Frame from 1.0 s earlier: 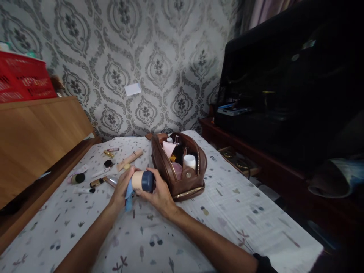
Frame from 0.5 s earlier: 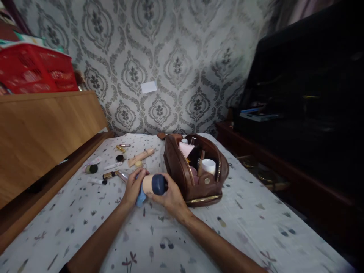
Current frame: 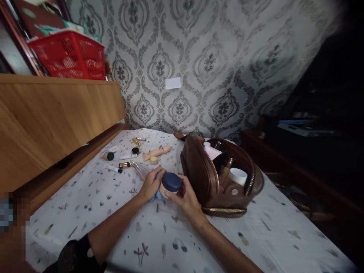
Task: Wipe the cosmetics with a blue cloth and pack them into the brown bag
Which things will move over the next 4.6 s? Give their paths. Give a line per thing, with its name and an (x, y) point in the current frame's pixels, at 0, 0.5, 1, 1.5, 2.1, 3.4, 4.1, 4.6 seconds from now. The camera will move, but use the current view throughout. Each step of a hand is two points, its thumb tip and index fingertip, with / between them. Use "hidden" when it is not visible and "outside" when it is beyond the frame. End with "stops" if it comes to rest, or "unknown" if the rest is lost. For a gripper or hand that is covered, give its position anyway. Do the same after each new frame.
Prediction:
blue cloth: (158, 195) (151, 200) (146, 196) (150, 193) (148, 194) (151, 195) (151, 195) (156, 196)
cream jar with navy lid: (171, 185) (171, 188) (169, 186) (168, 185) (168, 185) (170, 185) (168, 190) (169, 195)
left hand: (165, 169)/(166, 178) (170, 184)/(179, 175) (167, 189)/(174, 173) (166, 177)/(162, 185) (166, 181)/(168, 179) (169, 189)/(171, 172) (169, 188)/(174, 178) (173, 183)/(175, 184)
right hand: (166, 191)/(172, 177) (170, 184)/(171, 195) (175, 179)/(166, 183) (164, 191)/(171, 179) (164, 193)/(171, 178) (175, 177)/(168, 181) (171, 186)/(166, 184) (173, 195)/(166, 183)

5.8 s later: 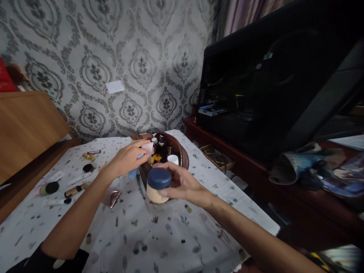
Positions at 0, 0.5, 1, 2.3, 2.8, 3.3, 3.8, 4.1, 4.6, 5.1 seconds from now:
blue cloth: (134, 172) (133, 174) (131, 175) (135, 173) (137, 172) (139, 172) (134, 177) (117, 190) hidden hidden
cream jar with navy lid: (159, 185) (162, 154) (155, 151) (157, 161) stops
left hand: (150, 154)/(147, 161) (145, 156)/(143, 164) (142, 156)/(140, 165) (145, 154)/(144, 163) (150, 154)/(149, 160) (146, 165)/(156, 162) (140, 172)/(149, 160) (123, 183)/(130, 176) (118, 189)/(122, 190) (115, 189)/(116, 187)
right hand: (159, 193)/(157, 171) (158, 159)/(160, 143) (152, 156)/(153, 143) (157, 160)/(155, 159) (173, 156)/(169, 160) (175, 176)/(162, 175) (176, 173)/(162, 167) (172, 173)/(160, 169) (117, 212)/(104, 215) (104, 196)/(98, 199)

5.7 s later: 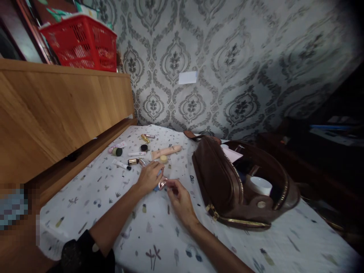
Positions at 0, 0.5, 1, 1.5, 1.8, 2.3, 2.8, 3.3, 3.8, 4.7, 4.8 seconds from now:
blue cloth: (156, 188) hidden hidden hidden hidden (127, 168) (160, 195) (165, 188) (165, 187) (161, 191) (161, 191)
green jar with dark green lid: (118, 152) (118, 152) (118, 152) (118, 152) (124, 152) (134, 151) (169, 182) (166, 188) (172, 180) (167, 180) (168, 181)
left hand: (162, 168)/(163, 170) (137, 163)/(139, 161) (138, 159)/(138, 160) (161, 158)/(163, 156) (124, 148)/(124, 147) (138, 151)/(136, 147) (175, 177)/(172, 177) (181, 170)/(178, 170) (169, 165)/(174, 168) (166, 168)/(168, 171) (167, 163)/(170, 171)
right hand: (168, 188)/(164, 184) (169, 189)/(165, 186) (169, 189)/(164, 186) (169, 188)/(164, 186) (170, 190)/(164, 186) (168, 191)/(165, 183) (164, 189)/(170, 174) (161, 195)/(165, 182) (170, 184)/(173, 173) (165, 188)/(170, 170) (164, 188)/(170, 170)

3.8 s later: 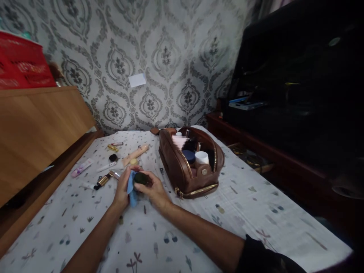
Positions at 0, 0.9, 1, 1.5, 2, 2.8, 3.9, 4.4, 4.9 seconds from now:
blue cloth: (132, 190) (131, 195) (130, 196) (128, 196) (129, 195) (130, 193) (129, 192) (126, 194) (136, 197)
green jar with dark green lid: (141, 180) (136, 182) (137, 183) (136, 184) (135, 184) (136, 180) (129, 183) (132, 182) (142, 174)
right hand: (134, 186)/(137, 174) (130, 191)/(133, 172) (130, 191)/(134, 172) (129, 194)/(132, 175) (129, 195)/(132, 174) (136, 185)/(140, 172) unknown

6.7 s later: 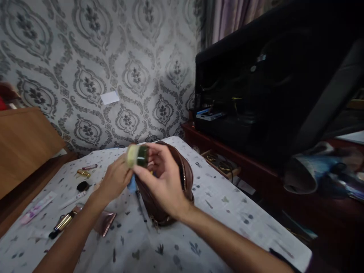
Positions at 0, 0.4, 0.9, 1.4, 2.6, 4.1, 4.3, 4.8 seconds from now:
blue cloth: hidden (130, 186) (131, 186) (133, 185) (136, 188) (89, 195) (88, 196) (84, 205)
green jar with dark green lid: (138, 156) (152, 154) (152, 163) hidden (156, 163) stops
small jar with black lid: (82, 187) (82, 187) (82, 187) (82, 187) (82, 187) (84, 184) (86, 185) (93, 195)
right hand: (133, 168)/(144, 148) (152, 157)/(150, 149) (155, 163)/(153, 160) (157, 164)/(153, 162) (143, 221)/(143, 226) (115, 222)/(115, 229) stops

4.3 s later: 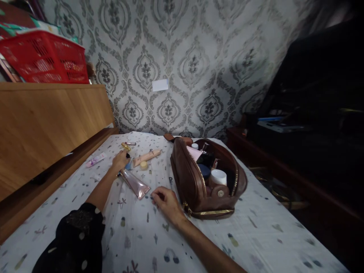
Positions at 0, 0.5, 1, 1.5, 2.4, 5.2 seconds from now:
blue cloth: (128, 165) (126, 171) (136, 179) (154, 197) (156, 200) (149, 193)
small jar with black lid: (127, 156) (133, 166) (146, 174) (165, 184) (164, 190) (168, 183)
left hand: (130, 158)/(128, 153) (134, 161)/(133, 163) (143, 170)/(143, 167) (163, 174)/(156, 180) (157, 177)/(159, 176) (165, 167)/(162, 171)
right hand: (153, 195)/(153, 200) (154, 196)/(151, 200) (155, 196)/(150, 191) (158, 181)/(158, 175) (164, 181)/(157, 190) (158, 188)/(161, 172)

